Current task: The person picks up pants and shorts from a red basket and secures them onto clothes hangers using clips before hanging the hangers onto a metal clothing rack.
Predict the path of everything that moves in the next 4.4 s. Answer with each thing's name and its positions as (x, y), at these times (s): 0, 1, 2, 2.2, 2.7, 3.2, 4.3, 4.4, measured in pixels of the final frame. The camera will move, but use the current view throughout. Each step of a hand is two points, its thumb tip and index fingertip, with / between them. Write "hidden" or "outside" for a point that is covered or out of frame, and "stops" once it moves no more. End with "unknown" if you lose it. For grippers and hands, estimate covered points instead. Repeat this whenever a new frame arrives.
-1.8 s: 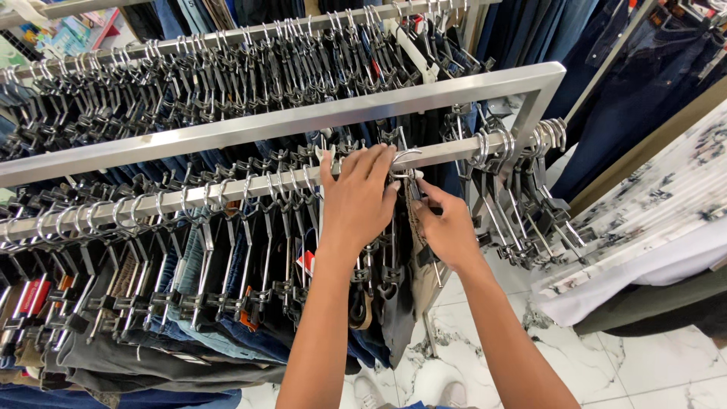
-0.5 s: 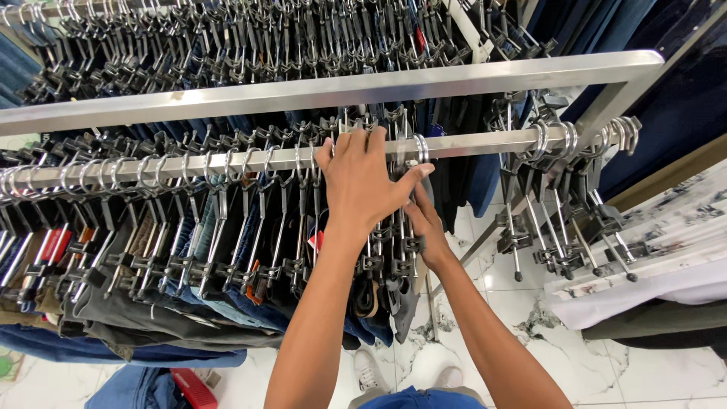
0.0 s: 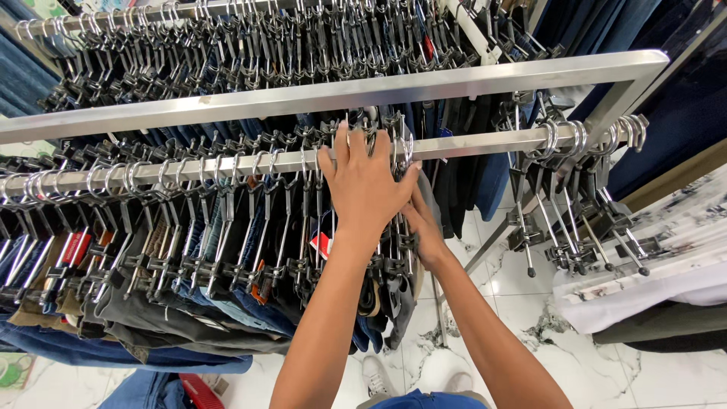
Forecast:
beige shorts on a clip hanger: (416, 264) (406, 248) (418, 246) stops
left hand: (412, 168)/(383, 137) (365, 179)/(349, 141) (497, 294)/(507, 277) (499, 284)/(511, 258) (446, 377)/(444, 379) outside outside outside
right hand: (396, 191)/(407, 168) (391, 204)/(401, 171) (517, 285)/(545, 281) (515, 275)/(551, 243) (504, 347)/(527, 307) outside outside outside

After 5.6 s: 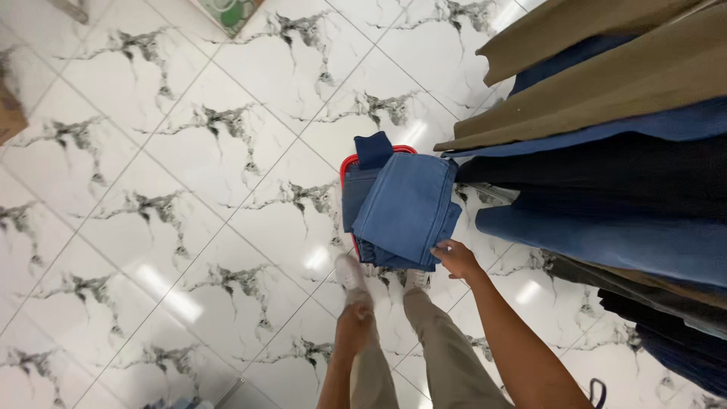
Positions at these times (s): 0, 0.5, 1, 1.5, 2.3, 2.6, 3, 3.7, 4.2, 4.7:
light blue elastic-waist jeans: (407, 208) (419, 209) (435, 236) (456, 281) (425, 343) (439, 403) outside outside outside outside
left hand: (366, 313)/(369, 307) (393, 232)/(383, 227) (432, 300)/(443, 293) outside/(441, 360) outside outside outside outside outside outside
right hand: (431, 248)/(438, 246) (413, 230)/(444, 220) (492, 238)/(444, 235) (483, 313)/(478, 290) (490, 396)/(495, 372) outside outside outside outside outside

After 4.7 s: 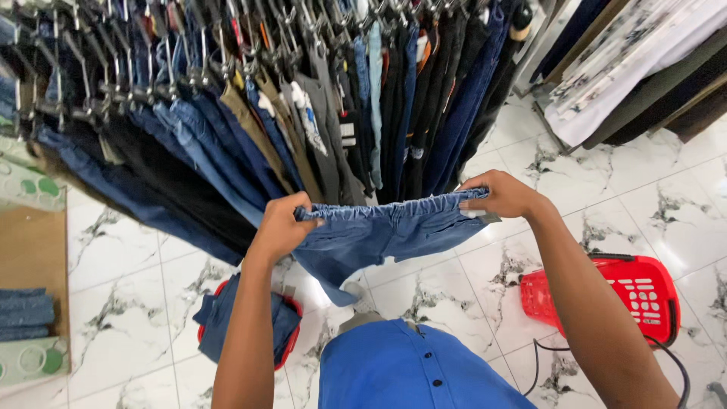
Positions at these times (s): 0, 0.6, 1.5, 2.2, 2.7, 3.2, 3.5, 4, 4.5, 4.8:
light blue elastic-waist jeans: (386, 233) (451, 164) (568, 115) (554, 80) (570, 69) (581, 73) (582, 86) (584, 87) (615, 116) (619, 132)
black and metal clip hanger: hidden hidden hidden outside outside outside outside (646, 27) (656, 76) (660, 87)
left hand: (316, 221)/(306, 217) (388, 157)/(395, 149) (537, 116)/(517, 126) (574, 94)/(548, 86) (586, 86)/(554, 75) (601, 86)/(570, 74) (603, 77)/(568, 75) (603, 57)/(570, 39) (611, 84)/(599, 79) (602, 95)/(591, 94)
right hand: (455, 208)/(451, 201) (515, 138)/(509, 133) (583, 75)/(593, 83) outside outside outside outside (681, 47)/(663, 43) (663, 95)/(655, 91) (650, 110)/(654, 99)

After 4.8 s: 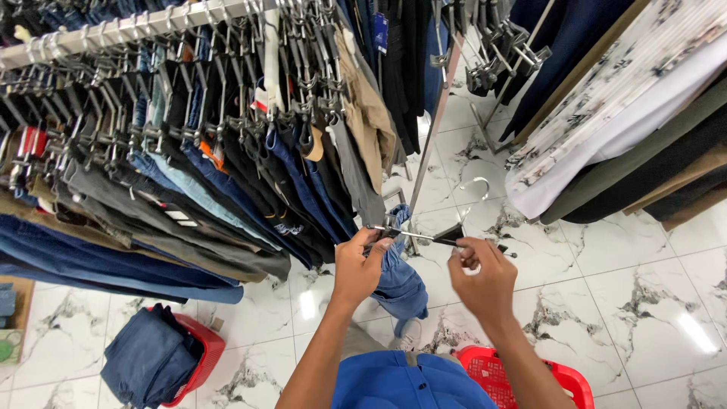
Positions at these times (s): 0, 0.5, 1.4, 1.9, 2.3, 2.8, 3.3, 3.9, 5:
light blue elastic-waist jeans: (399, 278) (345, 342) outside outside outside (275, 398) outside outside (266, 355)
black and metal clip hanger: (450, 235) (396, 285) (239, 407) (267, 384) (286, 372) (321, 359) (301, 371) (282, 376) (314, 359)
left hand: (384, 235)/(385, 228) (354, 316)/(335, 295) (195, 406)/(198, 393) (220, 402)/(224, 394) (243, 390)/(245, 375) (272, 367)/(273, 353) (271, 388)/(265, 367) (264, 394)/(249, 373) (323, 390)/(294, 371)
right hand: (455, 252)/(452, 244) (358, 275)/(352, 273) (224, 393)/(217, 376) (263, 377)/(252, 354) (270, 389)/(270, 355) (289, 371)/(287, 339) (282, 374)/(276, 349) (264, 385)/(258, 362) (292, 365)/(308, 361)

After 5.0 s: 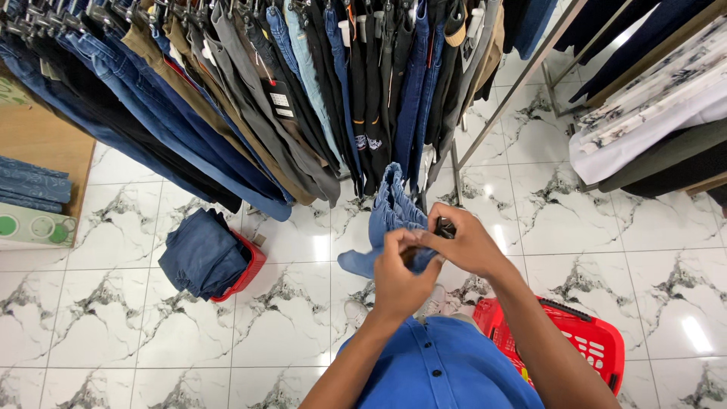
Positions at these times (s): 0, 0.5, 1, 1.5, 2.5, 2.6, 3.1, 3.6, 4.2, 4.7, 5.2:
light blue elastic-waist jeans: (390, 222) (430, 252) (473, 249) (462, 243) (447, 247) (443, 246) (445, 242) (418, 249) (384, 270) (380, 261) (370, 256)
black and metal clip hanger: (443, 227) (420, 202) (486, 191) (481, 181) (468, 196) (465, 195) (476, 191) (463, 211) (450, 231) (443, 225) (439, 223)
left hand: (444, 258)/(416, 239) (374, 220)/(380, 193) (381, 218)/(386, 214) (378, 199)/(372, 200) (403, 208)/(406, 182) (401, 208)/(402, 183) (389, 204)/(389, 182) (420, 222)/(420, 199) (349, 244)/(365, 241) (358, 230)/(362, 233) (365, 236)/(376, 217)
right hand: (415, 234)/(429, 233) (476, 260)/(462, 249) (559, 225)/(561, 207) (568, 214)/(549, 195) (523, 218)/(532, 201) (520, 216)/(530, 199) (529, 212)/(540, 194) (446, 227)/(455, 207) (416, 212)/(403, 209) (392, 233)/(390, 210) (384, 236)/(383, 218)

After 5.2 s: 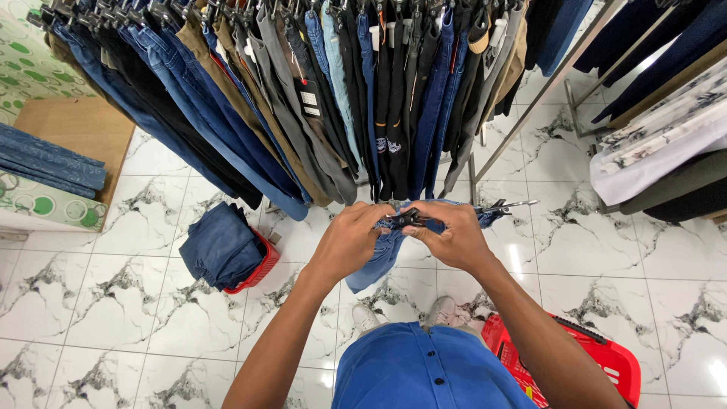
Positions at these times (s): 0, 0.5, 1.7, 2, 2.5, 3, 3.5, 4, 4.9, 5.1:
light blue elastic-waist jeans: (386, 244) (387, 255) (386, 248) (385, 250) (399, 262) (433, 247) (441, 235) (470, 209) (566, 235) (567, 218)
black and metal clip hanger: (454, 215) (452, 214) (449, 214) (444, 216) (452, 221) (468, 217) (459, 204) (507, 200) (603, 193) (620, 185)
left hand: (383, 226)/(394, 209) (382, 223)/(395, 213) (393, 223)/(399, 225) (391, 219)/(394, 216) (400, 248)/(402, 200) (412, 232)/(410, 215) (428, 179)/(403, 140) (474, 267)/(477, 249) (510, 172)/(505, 148) (520, 175)/(518, 159)
right hand: (401, 224)/(401, 207) (400, 228)/(396, 199) (402, 223)/(406, 204) (403, 230)/(405, 202) (404, 237)/(403, 202) (477, 226)/(498, 231) (467, 216)/(451, 207) (494, 218)/(498, 183) (609, 196)/(600, 173) (619, 195)/(615, 170)

